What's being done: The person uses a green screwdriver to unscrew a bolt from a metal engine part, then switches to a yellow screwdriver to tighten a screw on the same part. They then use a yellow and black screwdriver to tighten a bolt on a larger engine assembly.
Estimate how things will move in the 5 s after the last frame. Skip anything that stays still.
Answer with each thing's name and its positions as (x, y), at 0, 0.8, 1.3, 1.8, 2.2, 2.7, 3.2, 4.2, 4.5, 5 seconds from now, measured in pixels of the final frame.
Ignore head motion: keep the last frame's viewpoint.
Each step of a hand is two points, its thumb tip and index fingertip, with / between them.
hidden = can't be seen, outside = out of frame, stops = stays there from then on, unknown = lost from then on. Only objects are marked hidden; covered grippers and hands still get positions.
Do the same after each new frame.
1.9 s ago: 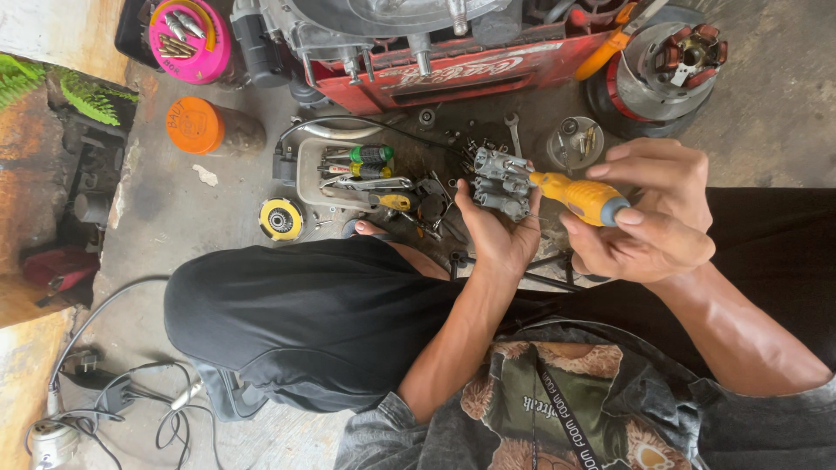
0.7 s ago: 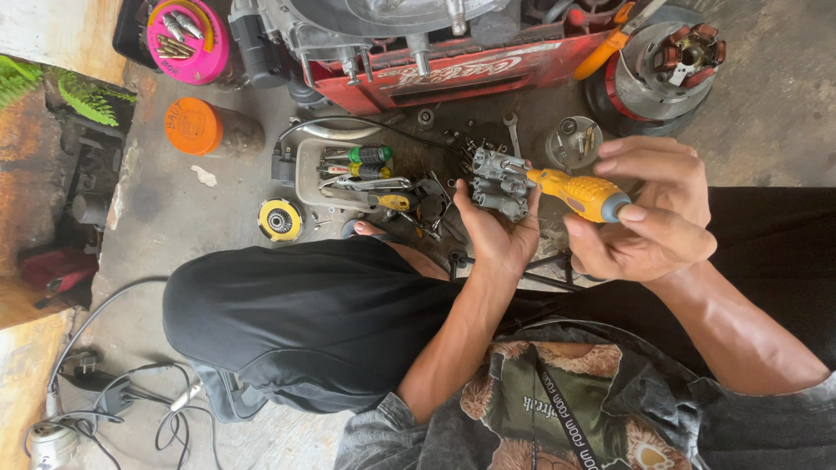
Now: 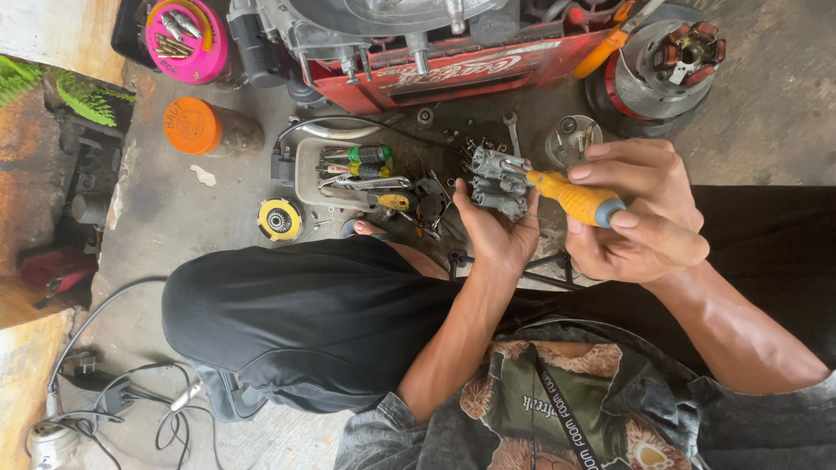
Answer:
yellow flathead screwdriver: (570, 195) (571, 200) (563, 202) (639, 188) (569, 141) (568, 122) (611, 112) (593, 179) (587, 188) (577, 194)
right hand: (578, 209)/(626, 216) (581, 222)/(634, 221) (577, 196)/(613, 230) (644, 202)/(723, 199) (543, 184)/(531, 160) (539, 158)/(532, 142) (607, 128)/(607, 85) (610, 195)/(685, 175) (583, 230)/(668, 198) (597, 223)/(640, 207)

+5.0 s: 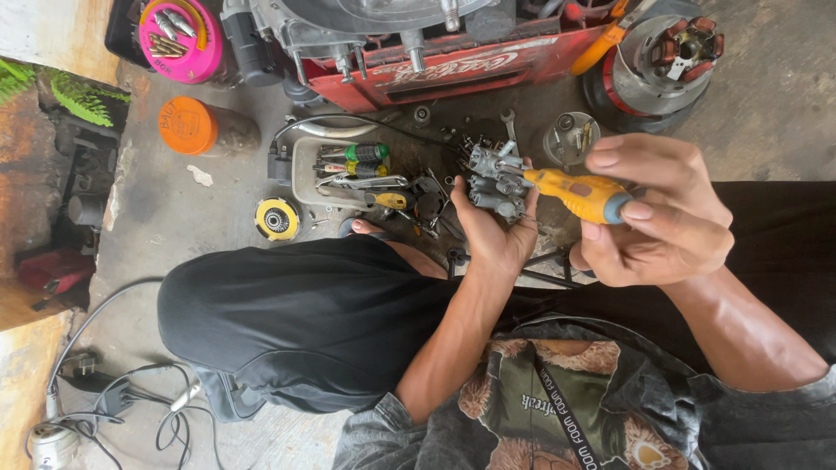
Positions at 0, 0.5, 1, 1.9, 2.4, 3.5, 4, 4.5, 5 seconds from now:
right hand: (593, 221)/(636, 205) (572, 219)/(622, 220) (567, 225)/(630, 217) (562, 222)/(608, 188) (584, 213)/(626, 196) (574, 212)/(617, 185) (567, 214)/(606, 169) (556, 221)/(621, 171) (560, 220)/(632, 173)

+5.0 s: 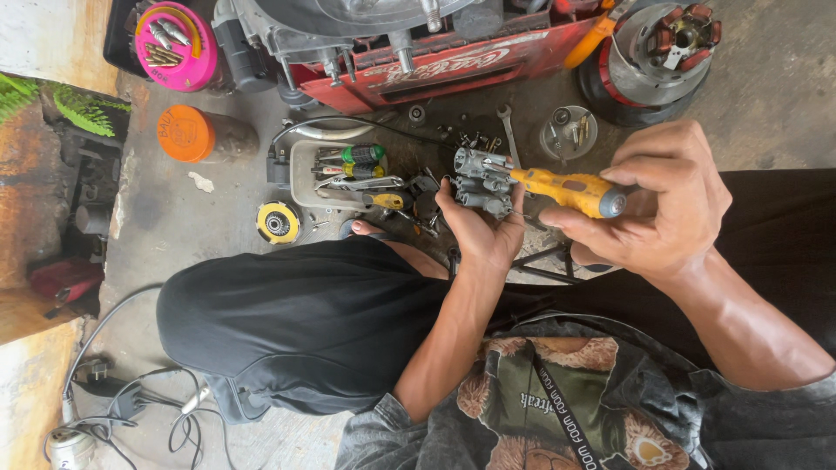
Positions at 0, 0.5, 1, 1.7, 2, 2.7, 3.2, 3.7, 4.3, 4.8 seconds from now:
grey metal carburetor body: (482, 181) (484, 179) (489, 180) (486, 178) (479, 176) (479, 177) (475, 175) (470, 175) (433, 170) (433, 172)
yellow flathead screwdriver: (559, 187) (578, 146) (559, 140) (617, 110) (586, 166) (569, 175) (555, 179) (559, 172) (539, 177) (541, 179)
left hand: (446, 181)/(483, 156) (447, 173)/(486, 150) (453, 171)/(488, 156) (445, 171)/(486, 149) (440, 172)/(477, 150) (439, 175)/(476, 149) (437, 175)/(475, 149) (431, 175)/(459, 153) (387, 171)/(417, 146) (386, 173)/(413, 149)
right hand: (546, 218)/(616, 169) (548, 177)/(527, 165) (524, 174)/(520, 160) (599, 132)/(566, 96) (608, 178)/(653, 158) (585, 194)/(623, 171) (557, 207)/(602, 176) (543, 190)/(614, 158) (545, 192)/(557, 166) (552, 189)/(561, 172)

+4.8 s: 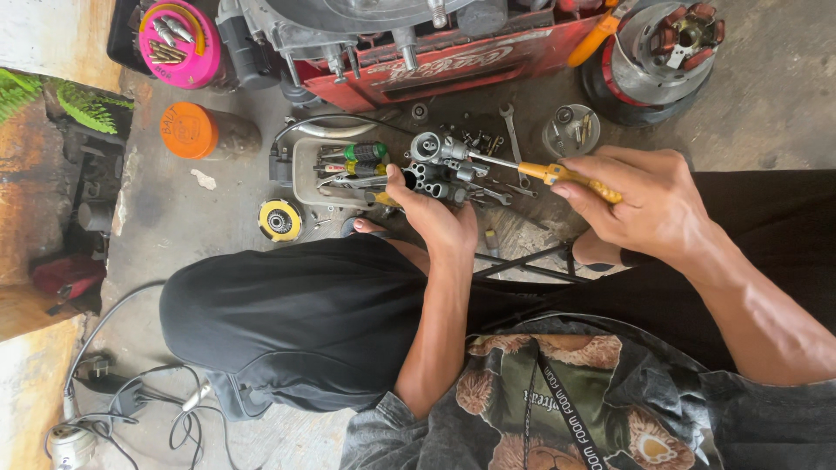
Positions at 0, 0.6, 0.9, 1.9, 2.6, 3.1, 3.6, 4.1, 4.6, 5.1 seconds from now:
grey metal carburetor body: (438, 167) (436, 167) (437, 166) (475, 158) (390, 171) (143, 162) (178, 138) (176, 134) (164, 134) hidden
yellow flathead screwdriver: (546, 174) (550, 175) (552, 174) (586, 109) (428, 154) (131, 129) (153, 110) (157, 110) (145, 113) (241, 168)
left hand: (391, 168)/(417, 144) (392, 184)/(388, 156) (391, 176)/(397, 152) (430, 138)/(460, 127) (332, 157)/(340, 164) (67, 154)/(135, 160) (129, 130)/(174, 143) (132, 122)/(170, 144) (127, 126)/(134, 146) (38, 73)/(113, 61)
right hand: (557, 183)/(566, 167) (560, 185)/(567, 166) (563, 181)/(568, 169) (591, 140)/(594, 113) (405, 192)/(405, 154) (138, 158)/(148, 146) (158, 132)/(177, 127) (165, 127)/(184, 121) (154, 138)/(158, 113) (267, 204)/(247, 171)

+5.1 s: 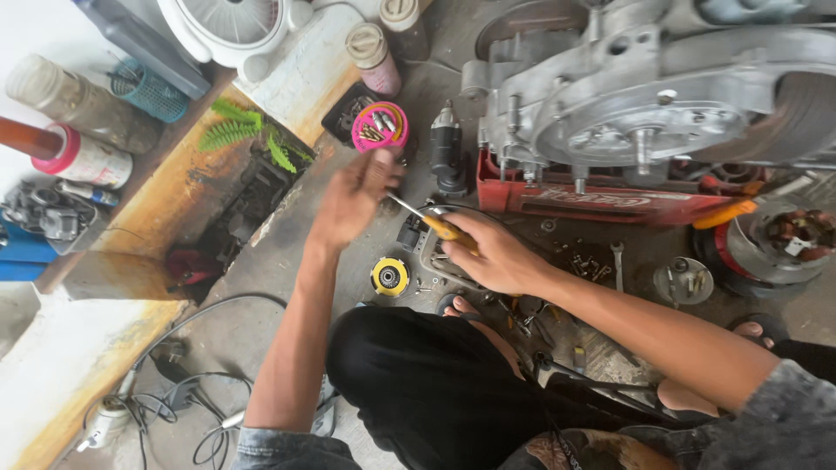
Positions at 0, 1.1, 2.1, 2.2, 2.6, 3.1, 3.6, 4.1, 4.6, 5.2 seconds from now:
yellow flathead screwdriver: (438, 226) (787, 272) (775, 253) (757, 258) (669, 289) (627, 322) (615, 313) (624, 303) hidden hidden
left hand: (388, 148)/(398, 149) (667, 254)/(666, 260) (650, 252)/(654, 253) (645, 243)/(644, 244) (623, 257)/(621, 256) (589, 287)/(579, 283) (585, 282)/(580, 281) (579, 271)/(578, 273) (575, 273)/(570, 267) (570, 254)/(570, 250)
right hand: (447, 253)/(438, 229) (771, 289)/(771, 257) (771, 255)/(771, 245) (749, 270)/(744, 255) (671, 318)/(670, 300) (622, 344)/(637, 341) (603, 328)/(617, 338) (613, 320)/(632, 322) (594, 287)/(596, 278) (579, 284)/(587, 274)

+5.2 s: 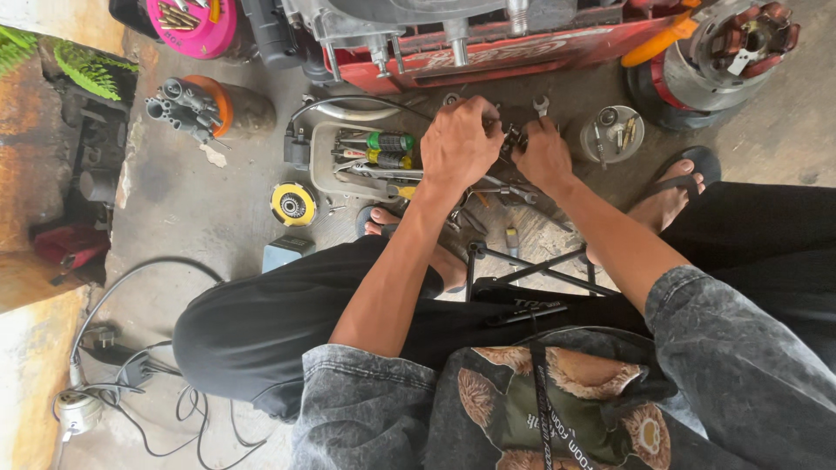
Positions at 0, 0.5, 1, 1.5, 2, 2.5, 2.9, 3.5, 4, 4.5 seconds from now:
yellow-green and black screwdriver: (381, 158) (381, 158) (381, 158) (381, 158) (381, 158) (381, 158) (381, 158) (386, 156) (391, 154) (426, 140)
small brass carburetor jet: hidden hidden (538, 142) (567, 158) (547, 156) (396, 175) (256, 122) (236, 127) (255, 127) (302, 140)
left hand: (492, 128)/(492, 120) (491, 127)/(496, 120) (524, 143)/(537, 129) (558, 159)/(562, 138) (559, 166)/(543, 140) (411, 169)/(411, 141) (272, 131)/(248, 95) (246, 136)/(240, 122) (261, 137)/(257, 121) (308, 141)/(301, 121)
right hand: (517, 148)/(526, 133) (524, 151)/(528, 134) (562, 143)/(553, 131) (592, 148)/(584, 147) (568, 148)/(559, 135) (519, 143)/(503, 127) (383, 156)/(425, 158) (374, 166)/(407, 162) (389, 166)/(412, 160) (416, 147)/(422, 122)

